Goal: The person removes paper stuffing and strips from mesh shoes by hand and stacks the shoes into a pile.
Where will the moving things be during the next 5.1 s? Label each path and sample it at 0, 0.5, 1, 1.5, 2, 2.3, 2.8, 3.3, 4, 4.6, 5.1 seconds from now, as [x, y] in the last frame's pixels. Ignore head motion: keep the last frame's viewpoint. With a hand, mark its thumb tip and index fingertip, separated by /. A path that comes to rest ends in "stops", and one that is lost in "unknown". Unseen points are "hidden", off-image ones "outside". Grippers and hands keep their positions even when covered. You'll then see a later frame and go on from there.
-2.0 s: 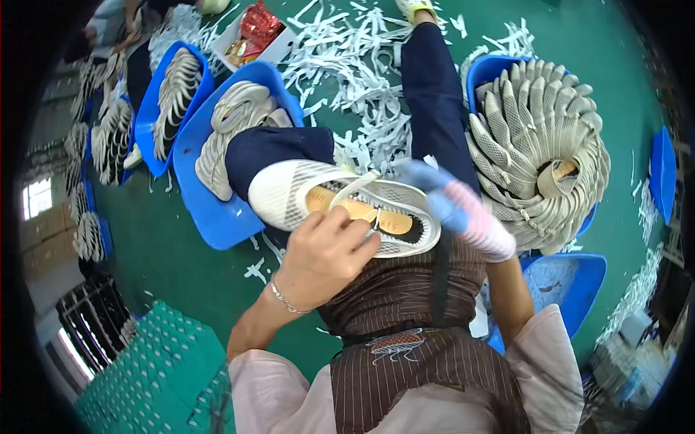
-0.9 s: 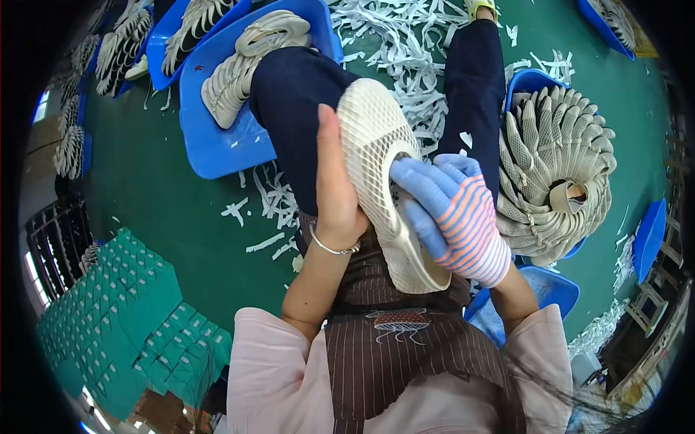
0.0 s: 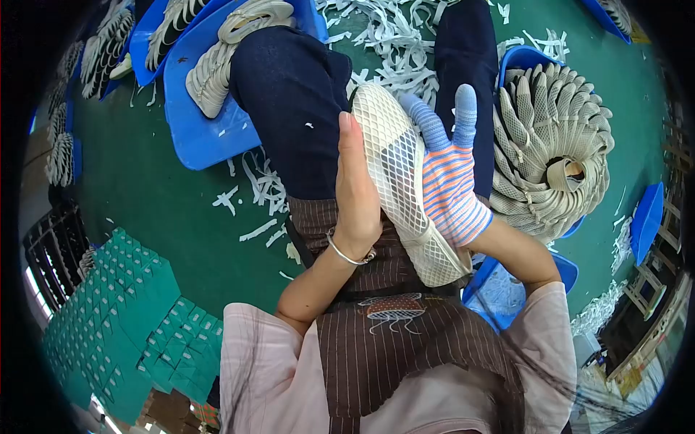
cream mesh shoe with strap: [404, 184] [404, 185] [374, 178] [368, 167] [346, 162] [369, 168] [352, 153] [316, 164] [310, 173] [314, 161] [309, 156]
left hand: [328, 121]/[383, 94] [339, 128]/[371, 104] [308, 114]/[379, 89] [283, 127]/[328, 93] [251, 124]/[295, 84] [275, 118]/[328, 78] [244, 131]/[280, 75] [213, 201]/[247, 99] [229, 254]/[202, 162] [215, 201]/[229, 112] [211, 216]/[236, 113]
right hand: [403, 153]/[414, 105] [380, 160]/[381, 119] [389, 198]/[379, 173] [395, 167]/[386, 151] [432, 221]/[420, 192] [393, 168]/[391, 136] [395, 169]/[394, 143] [389, 207]/[385, 185] [374, 197]/[368, 178] [381, 197]/[370, 180] [385, 194]/[386, 180]

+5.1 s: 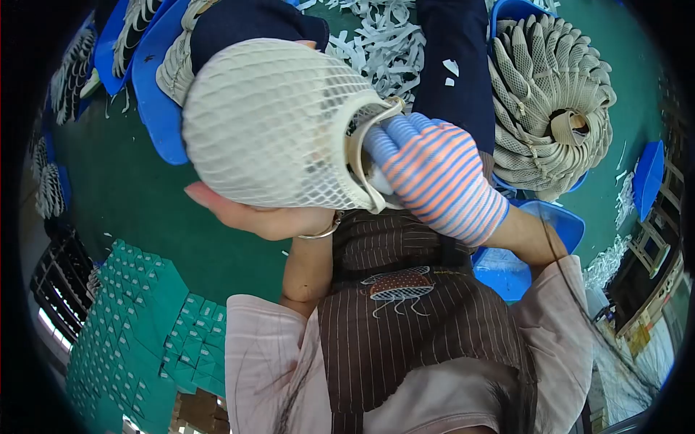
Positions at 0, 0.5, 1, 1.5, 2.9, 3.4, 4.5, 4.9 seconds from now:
cream mesh shoe with strap: [293, 128] [321, 137] [319, 132] [342, 166] [375, 236] [392, 227] [396, 224] [394, 221]
left hand: [197, 213]/[206, 98] [223, 225]/[246, 84] [203, 206]/[252, 72] [287, 281]/[308, 93] [348, 112]/[378, 113] [362, 106]/[395, 109] [363, 100]/[398, 104] [359, 101]/[394, 102]
right hand: [381, 156]/[380, 141] [396, 174]/[402, 171] [377, 176]/[384, 171] [366, 170]/[379, 168] [362, 199]/[355, 176] [378, 153]/[369, 139] [386, 153]/[373, 135] [390, 150]/[379, 134]

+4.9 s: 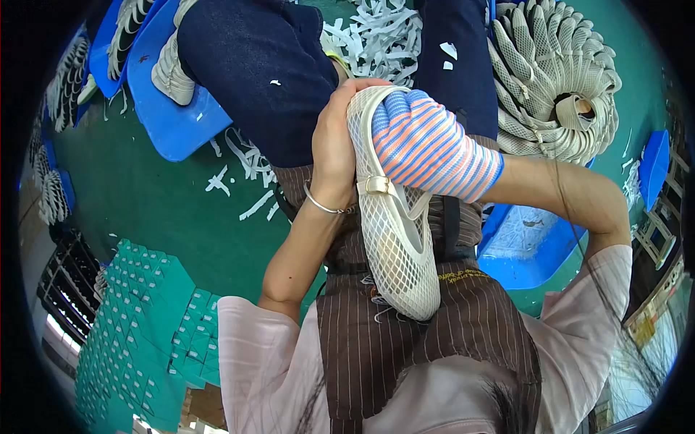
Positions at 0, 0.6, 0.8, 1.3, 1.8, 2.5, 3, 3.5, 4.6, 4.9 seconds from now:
cream mesh shoe with strap: [393, 212] [396, 211] [397, 211] [384, 204] [380, 217] [379, 200] [396, 197] [388, 177] [372, 133] [354, 132]
long white paper strip: hidden hidden hidden [397, 198] [451, 234] [527, 292] [592, 177] [507, 49] stops
left hand: [352, 88]/[390, 88] [348, 96]/[384, 91] [347, 94]/[384, 91] [318, 82]/[365, 72] [315, 85]/[369, 79] [308, 96]/[351, 79] [322, 89]/[372, 83] [283, 88]/[339, 62] [362, 71]/[351, 54] [337, 74]/[320, 50]
right hand: [387, 138]/[375, 121] [385, 135]/[385, 131] [389, 146]/[390, 140] [391, 148]/[386, 132] [378, 162]/[370, 147] [510, 267]/[504, 266] unknown

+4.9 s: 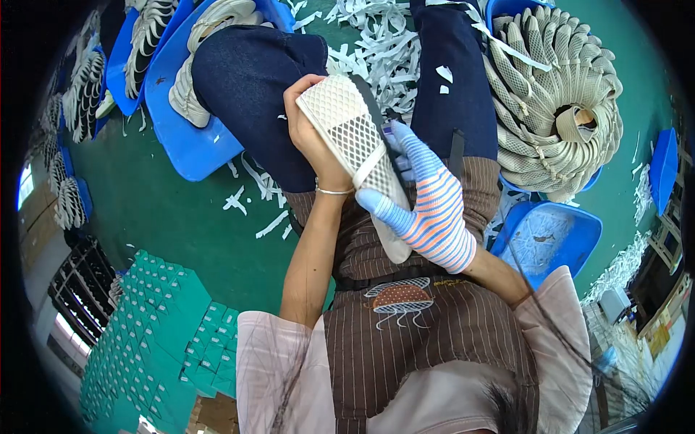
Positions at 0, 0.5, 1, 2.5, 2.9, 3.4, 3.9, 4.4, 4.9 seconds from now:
cream mesh shoe with strap: [358, 157] [349, 168] [351, 174] [333, 178] [326, 179] [338, 183] [381, 183] [396, 178] [406, 176]
left hand: [342, 101]/[325, 78] [357, 143]/[330, 109] [359, 161]/[337, 133] [341, 186]/[361, 148] [339, 181]/[355, 147] [335, 148]/[290, 114] [377, 170]/[367, 152] [396, 165]/[394, 153] [398, 197]/[397, 193]
right hand: [377, 184]/[394, 126] [375, 191]/[378, 140] [373, 201]/[382, 149] [360, 213]/[368, 152] [353, 218]/[364, 152] [367, 206]/[370, 153] [395, 163]/[375, 154] [409, 167]/[391, 155] [416, 164]/[398, 152]

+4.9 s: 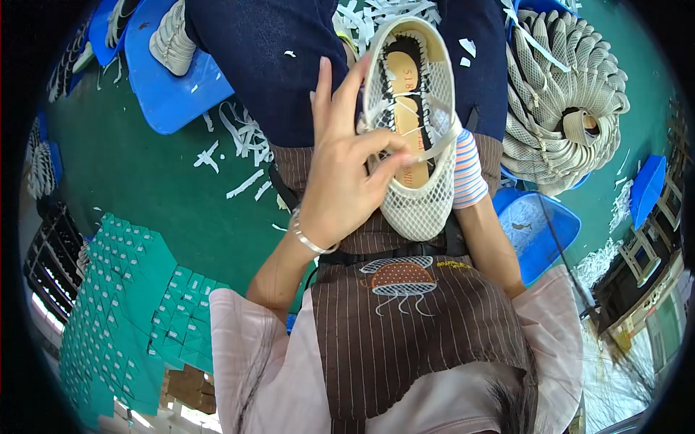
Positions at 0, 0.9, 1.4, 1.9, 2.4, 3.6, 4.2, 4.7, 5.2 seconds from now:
cream mesh shoe with strap: [413, 130] [409, 125] [398, 121] [400, 127] [400, 133] [419, 156] [451, 193] [433, 186] [418, 164]
left hand: [409, 152]/[409, 146] [409, 94]/[405, 69] [428, 102]/[427, 55] [411, 141]/[416, 128] [169, 129]/[191, 133] [374, 52]/[428, 60] [400, 73]/[447, 75] [378, 62]/[419, 63] [378, 48]/[426, 49]
right hand: [429, 116]/[405, 99] [438, 115]/[411, 93] [439, 125]/[423, 96] [432, 124]/[406, 105] [442, 103]/[397, 107] [452, 105]/[445, 80] [431, 102]/[400, 54] [415, 105]/[379, 51] [430, 122]/[420, 82]

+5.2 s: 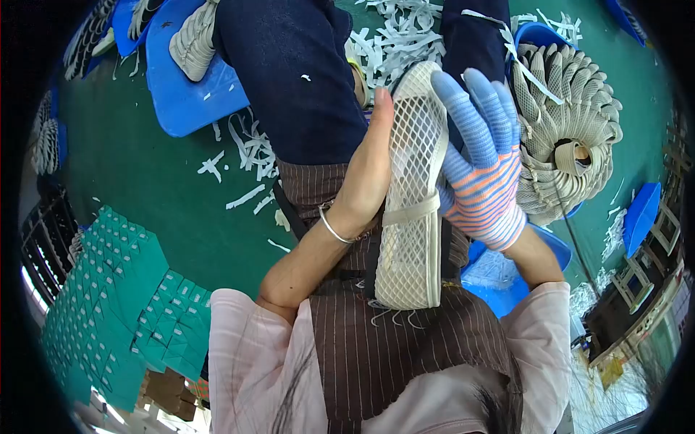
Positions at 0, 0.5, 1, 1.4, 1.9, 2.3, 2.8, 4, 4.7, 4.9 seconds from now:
cream mesh shoe with strap: [413, 190] [410, 179] [357, 166] [369, 165] [316, 149] [281, 109] [607, 147] hidden [605, 84] [605, 84]
long white paper strip: [517, 62] [517, 62] [517, 62] [517, 62] [493, 32] outside hidden hidden hidden hidden
cream mesh shoe with strap: hidden hidden hidden hidden hidden hidden hidden outside [274, 75] [288, 85]
left hand: [386, 86]/[428, 87] [374, 91]/[405, 96] [337, 69]/[413, 72] [327, 76]/[410, 76] [266, 84]/[336, 80] [218, 67]/[285, 53] outside [217, 13]/[215, 11] [166, 42]/outside [191, 35]/outside
right hand: [426, 153]/[420, 118] [421, 195]/[415, 180] [471, 67]/[483, 45] [487, 73]/[495, 62] [492, 60]/[499, 59] [361, 14]/[376, 7] [567, 163]/[573, 161] [590, 72]/[577, 56] [352, 127]/[341, 61] [364, 85]/[374, 24]

